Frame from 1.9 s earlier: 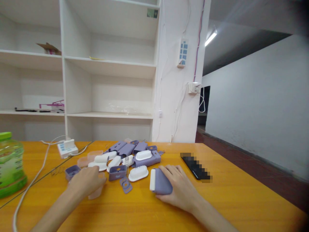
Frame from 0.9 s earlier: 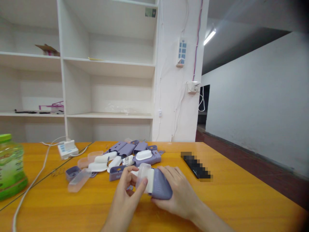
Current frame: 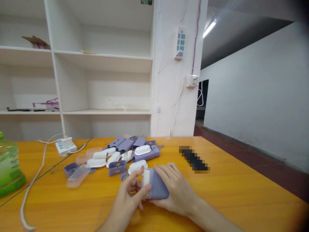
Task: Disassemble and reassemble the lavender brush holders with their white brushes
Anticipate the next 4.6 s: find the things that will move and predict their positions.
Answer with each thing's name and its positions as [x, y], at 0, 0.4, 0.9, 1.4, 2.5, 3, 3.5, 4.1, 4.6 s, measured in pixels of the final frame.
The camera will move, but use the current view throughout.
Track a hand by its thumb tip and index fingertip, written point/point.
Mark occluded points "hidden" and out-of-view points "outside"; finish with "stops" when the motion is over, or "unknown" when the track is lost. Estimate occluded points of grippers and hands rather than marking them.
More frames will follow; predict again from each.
lavender brush holder body: [158, 184] [156, 183] [161, 175] [165, 187] [159, 176] [158, 175] [160, 170] stops
clear plastic cap: [147, 181] [147, 179] [156, 168] [161, 166] [158, 159] stops
lavender end cap: [117, 168] [117, 168] [117, 168] [117, 168] [118, 168] [115, 168] [114, 167] [126, 166] [131, 176]
spring with lavender plate: [124, 176] [124, 176] [124, 176] [124, 176] [124, 176] [124, 176] [138, 187] [162, 207] [173, 228]
left hand: [150, 183]/[146, 170] [151, 184]/[147, 167] [148, 179]/[147, 174] [116, 159]/[117, 158] [127, 177]/[125, 170] [114, 173]/[116, 163] [115, 170]/[116, 166] [123, 153]/[129, 153] [130, 160]/[136, 160]
right hand: [150, 201]/[152, 171] [149, 198]/[151, 169] [156, 178]/[161, 160] [161, 180]/[161, 164] [168, 178]/[155, 168] [164, 175]/[155, 170] unknown

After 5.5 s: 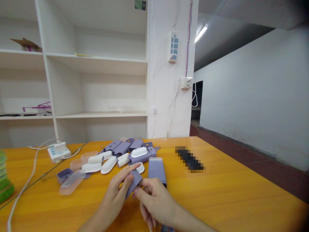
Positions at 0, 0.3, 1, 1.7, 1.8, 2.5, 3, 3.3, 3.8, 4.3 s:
lavender end cap: [134, 182] [127, 181] [130, 172] [135, 176] [136, 176] [133, 166] [133, 170] [133, 171] [132, 173] [134, 176]
spring with lavender plate: [167, 229] [159, 226] [139, 224] [133, 215] [132, 214] [138, 229] [135, 224] [136, 220] [133, 217] [130, 218]
left hand: [133, 173]/[139, 165] [132, 179]/[133, 164] [132, 170]/[131, 166] [136, 183]/[135, 166] [136, 182]/[134, 171] [129, 163]/[132, 162] [131, 168]/[132, 161] [131, 169]/[132, 162] [130, 170]/[133, 165] [132, 177]/[135, 171]
right hand: [133, 186]/[130, 199] [136, 181]/[125, 193] [136, 176]/[128, 183] [134, 185]/[129, 180] [134, 184]/[129, 179] [135, 178]/[128, 179] [136, 178]/[128, 179] [136, 177]/[129, 180] [133, 184]/[128, 180] [130, 189]/[127, 182]

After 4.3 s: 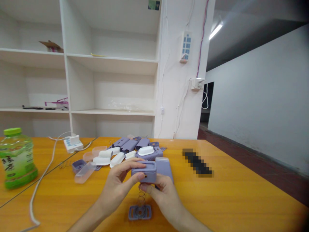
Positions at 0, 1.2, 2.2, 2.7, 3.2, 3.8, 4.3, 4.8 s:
lavender brush holder body: [164, 169] [164, 174] [167, 179] [169, 171] [169, 170] [165, 174] [161, 178] [157, 183]
lavender end cap: [144, 172] [142, 169] [125, 169] [126, 166] [125, 166] [124, 168] [133, 173] [141, 184]
spring with lavender plate: [140, 212] [153, 223] [154, 180] [159, 167] [159, 166] [156, 174] [151, 179] hidden
left hand: [143, 173]/[145, 167] [143, 166]/[138, 170] [132, 157]/[127, 164] [131, 155]/[128, 162] [130, 154]/[128, 162] [132, 155]/[127, 164] [140, 163]/[136, 166] [145, 170]/[140, 171]
right hand: [140, 184]/[137, 177] [163, 180]/[158, 168] [165, 201]/[163, 173] [163, 184]/[163, 165] [163, 181]/[163, 165] [160, 193]/[159, 166] [154, 200]/[155, 169] [149, 205]/[148, 170]

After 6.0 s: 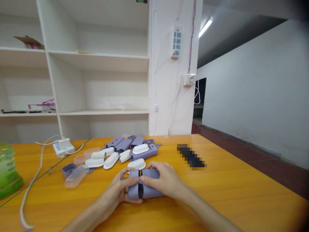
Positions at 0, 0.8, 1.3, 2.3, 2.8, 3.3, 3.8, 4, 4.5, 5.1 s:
lavender brush holder body: [152, 184] [149, 185] [149, 182] [144, 183] [145, 181] [144, 180] [149, 178] [150, 179] [146, 172] [158, 179]
lavender end cap: [134, 184] [133, 186] [132, 182] [127, 182] [130, 181] [130, 181] [136, 190] [141, 194] [131, 184] [158, 200]
left hand: [140, 176]/[136, 170] [142, 179]/[138, 172] [139, 170]/[136, 169] [125, 161]/[133, 163] [132, 167]/[132, 164] [132, 166]/[135, 164] [144, 185]/[137, 179] [150, 200]/[142, 173] [135, 164]/[143, 179] [147, 174]/[144, 178]
right hand: [141, 179]/[146, 171] [142, 179]/[145, 173] [150, 203]/[147, 169] [143, 204]/[144, 169] [142, 200]/[144, 169] [143, 199]/[144, 166] [156, 192]/[150, 163] [155, 182]/[151, 163] [158, 153]/[158, 154] [158, 156]/[157, 160]

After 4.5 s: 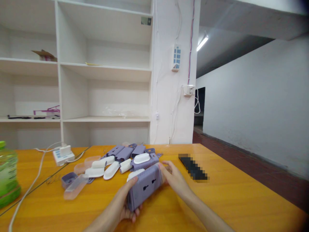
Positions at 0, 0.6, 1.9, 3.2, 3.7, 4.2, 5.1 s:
lavender brush holder body: [148, 184] [159, 192] [159, 201] [160, 203] stops
lavender end cap: [132, 197] [160, 216] [163, 230] outside stops
white oval brush: [135, 174] [135, 174] [146, 190] [147, 203] stops
left hand: [137, 174]/[144, 191] [149, 185]/[146, 191] [151, 185]/[142, 191] [152, 190]/[149, 184] [151, 190]/[150, 185] [151, 190]/[151, 185] [154, 191]/[150, 186]
right hand: [160, 163]/[159, 164] [159, 166]/[158, 171] [155, 166]/[151, 170] [155, 167]/[153, 172] unknown

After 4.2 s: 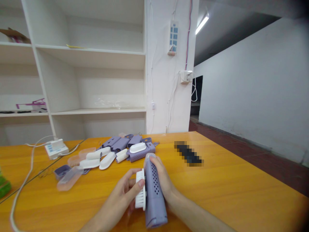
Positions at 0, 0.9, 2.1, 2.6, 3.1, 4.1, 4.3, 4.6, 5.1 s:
lavender brush holder body: [154, 189] [154, 190] [155, 193] [157, 199] [156, 202] [139, 197] [137, 195] [136, 197] [142, 200]
clear plastic cap: [150, 157] [150, 157] [142, 164] [142, 165] hidden hidden hidden hidden hidden
lavender end cap: [156, 218] [156, 219] [168, 223] [169, 228] [169, 223] [161, 199] [161, 195] [161, 192] [161, 186]
white oval brush: [141, 189] [142, 191] [143, 207] [145, 205] [148, 210] [142, 183] [141, 182] [135, 184] [137, 186]
left hand: [145, 178]/[146, 173] [148, 179]/[145, 174] [151, 231]/[142, 168] [147, 227]/[141, 167] outside/[147, 171] [143, 208]/[134, 168] [142, 207]/[135, 170] [144, 209]/[137, 165] [145, 210]/[135, 160]

